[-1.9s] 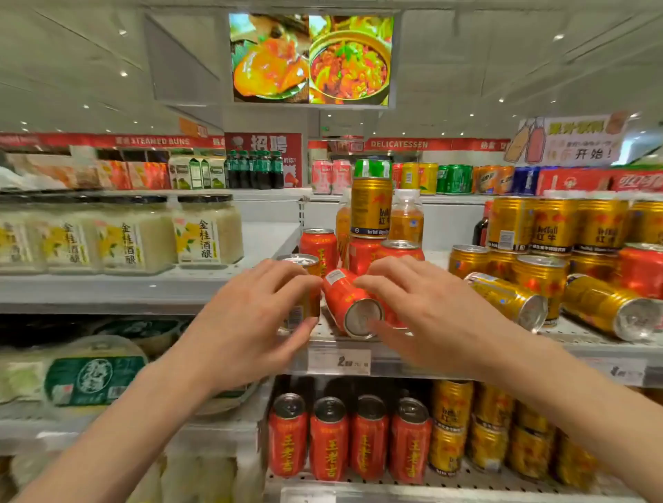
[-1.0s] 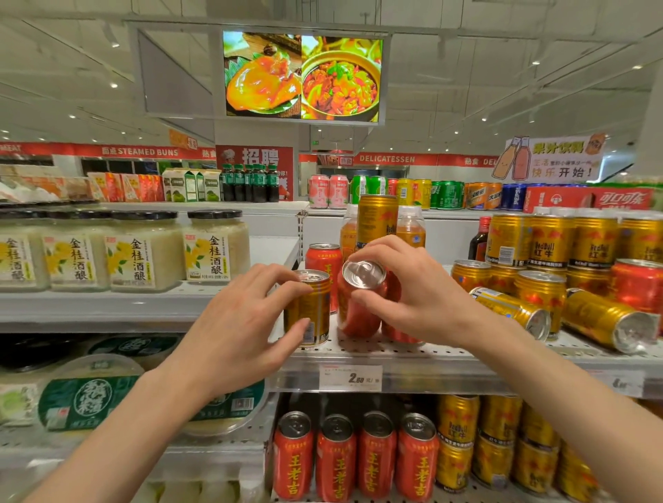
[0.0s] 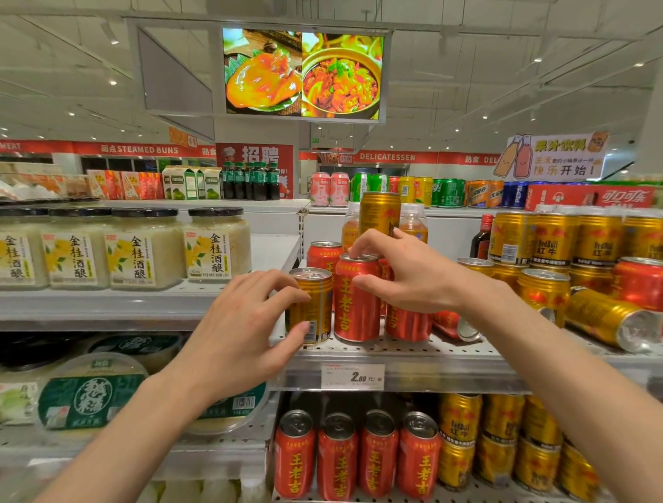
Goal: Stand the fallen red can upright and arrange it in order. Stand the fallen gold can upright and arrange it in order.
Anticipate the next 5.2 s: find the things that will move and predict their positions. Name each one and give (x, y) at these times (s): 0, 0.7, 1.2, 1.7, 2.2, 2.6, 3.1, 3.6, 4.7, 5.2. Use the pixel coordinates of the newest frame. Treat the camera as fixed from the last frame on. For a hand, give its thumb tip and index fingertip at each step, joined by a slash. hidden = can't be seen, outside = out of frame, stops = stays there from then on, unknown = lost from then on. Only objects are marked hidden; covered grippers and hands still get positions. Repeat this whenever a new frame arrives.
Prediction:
red herbal tea can: (456, 324) (456, 324) (461, 311) (468, 296) (454, 296) stops
left hand: (311, 327)/(309, 302) (395, 361)/(394, 337) (430, 368)/(428, 356) (436, 369)/(436, 349) (434, 370)/(434, 347) (411, 388)/(414, 361) (418, 464)/(420, 435) (539, 449)/(539, 423) (489, 367)/(477, 354) (490, 365)/(476, 354)
right hand: (353, 274)/(352, 253) (449, 306)/(454, 280) (449, 333)/(455, 285) (465, 271)/(466, 244) (457, 265)/(454, 247) (514, 357)/(514, 337) (553, 493)/(552, 477) (653, 462)/(641, 445) (551, 334)/(551, 304) (519, 332)/(537, 289)

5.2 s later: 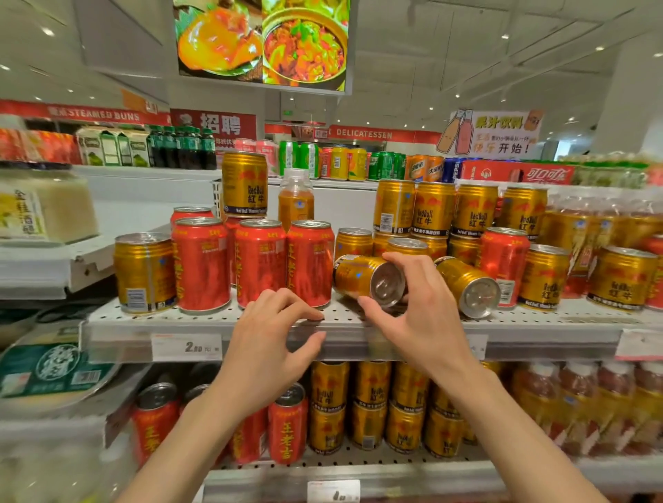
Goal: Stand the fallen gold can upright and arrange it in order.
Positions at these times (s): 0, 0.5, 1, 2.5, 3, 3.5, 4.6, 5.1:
gold Red Bull can: (468, 287) (468, 287) (468, 287) (468, 287) (468, 287) (467, 285) (449, 272) (465, 272)
left hand: (323, 332)/(320, 322) (326, 332)/(320, 321) (326, 332)/(323, 319) (486, 350)/(477, 333) (451, 331)/(438, 322) (440, 333)/(438, 323) (451, 333)/(441, 324) (448, 331)/(442, 320)
right hand: (361, 299)/(386, 256) (355, 253)/(364, 247) (362, 284)/(375, 243) (558, 361)/(552, 347) (495, 311)/(505, 277) (467, 306)/(483, 265) (463, 255)/(450, 246) (493, 292)/(486, 264)

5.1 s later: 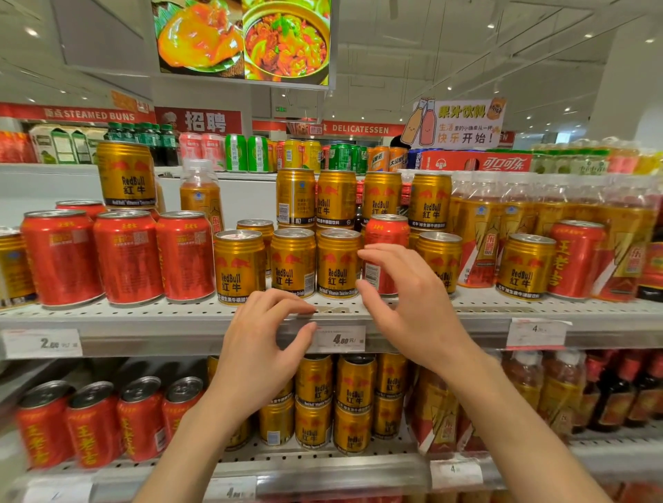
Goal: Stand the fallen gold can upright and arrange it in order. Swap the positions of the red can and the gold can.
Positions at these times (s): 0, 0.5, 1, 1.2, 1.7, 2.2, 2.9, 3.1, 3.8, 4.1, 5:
red herbal tea can: (385, 249) (385, 249) (385, 249) (385, 249) (385, 249) (398, 253) (387, 276) (368, 294) (317, 312) (225, 308) outside
left hand: (315, 323)/(314, 312) (336, 369)/(342, 347) (395, 365)/(401, 346) (401, 336)/(407, 314) (407, 242)/(391, 206) (423, 242)/(398, 210) (394, 261)/(372, 228) (373, 281)/(353, 246) (317, 303)/(299, 265) (219, 300)/(209, 260) outside
right hand: (360, 282)/(359, 253) (445, 373)/(444, 353) (493, 363)/(491, 345) (498, 342)/(495, 324) (481, 306)/(480, 290) (479, 299)/(477, 287) (400, 316)/(405, 272) (380, 338)/(386, 292) (331, 360)/(336, 308) (236, 359)/(254, 303) outside

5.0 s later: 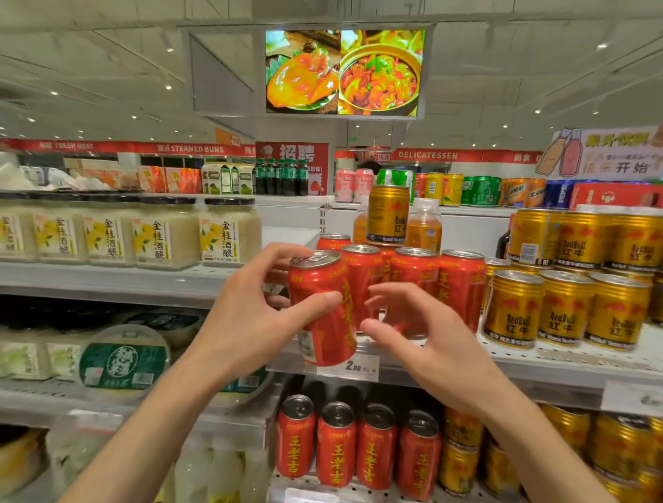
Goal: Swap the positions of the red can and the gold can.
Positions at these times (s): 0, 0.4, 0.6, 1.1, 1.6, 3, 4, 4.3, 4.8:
red herbal tea can: (322, 307) (271, 301) (263, 303) (259, 300) (310, 288) (352, 296) hidden hidden hidden
gold Red Bull can: (314, 294) (314, 294) (314, 294) (321, 286) (390, 326) outside outside outside outside
left hand: (337, 296)/(319, 255) (292, 288)/(268, 245) (283, 288)/(261, 248) (279, 286)/(257, 244) (335, 274)/(308, 243) (525, 484)/(514, 458) (628, 421)/(618, 399) (624, 416)/(613, 396) (633, 418)/(619, 395)
right hand: (361, 328)/(363, 290) (308, 289)/(316, 264) (303, 294)/(317, 267) (312, 300)/(344, 272) (381, 329)/(414, 295) outside outside outside outside

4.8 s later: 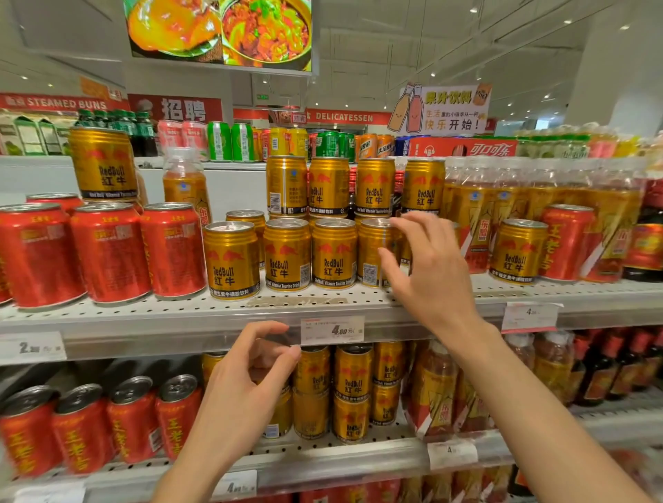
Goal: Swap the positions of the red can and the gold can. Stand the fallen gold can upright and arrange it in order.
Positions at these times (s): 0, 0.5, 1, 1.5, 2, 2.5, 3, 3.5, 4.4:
gold Red Bull can: (518, 250) (518, 250) (518, 250) (518, 250) (518, 250) (518, 250) (518, 250) (539, 250) (434, 251)
left hand: (297, 350)/(291, 331) (299, 353)/(292, 333) (298, 356)/(292, 333) (274, 383)/(270, 359) (393, 376)/(385, 355) (506, 328)/(499, 307) (495, 293)/(489, 288) (497, 295)/(495, 286) (438, 275)/(419, 239)
right hand: (385, 249)/(397, 220) (418, 266)/(439, 225) (413, 279)/(434, 238) (400, 387)/(402, 373) (489, 377)/(488, 365) (580, 316)/(579, 305) (540, 246)/(547, 216) (553, 242)/(581, 244) (483, 224)/(475, 248)

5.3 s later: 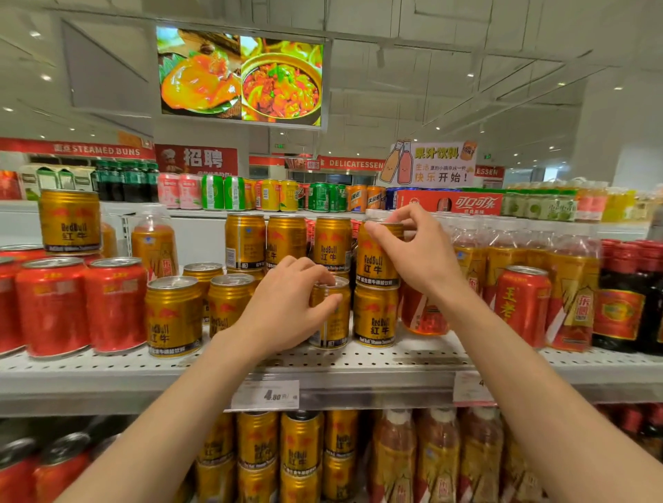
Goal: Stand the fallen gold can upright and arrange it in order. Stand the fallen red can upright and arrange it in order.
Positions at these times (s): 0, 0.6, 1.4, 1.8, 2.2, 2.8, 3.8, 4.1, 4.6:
red herbal tea can: (521, 306) (521, 306) (521, 306) (521, 306) (521, 306) (521, 306) (523, 324) (529, 356) (489, 411)
left hand: (343, 290)/(336, 276) (349, 300)/(341, 278) (290, 445)/(294, 423) (379, 471)/(379, 451) (470, 448)/(467, 429) (480, 369)/(470, 359) (540, 374)/(501, 325) (552, 394)/(515, 339) (498, 455)/(464, 395)
right hand: (370, 218)/(388, 220) (366, 261)/(395, 209) (398, 467)/(400, 445) (492, 480)/(490, 462) (561, 451)/(555, 432) (560, 322)/(562, 299) (573, 304)/(592, 317) (588, 335)/(573, 318) (550, 392)/(510, 373)

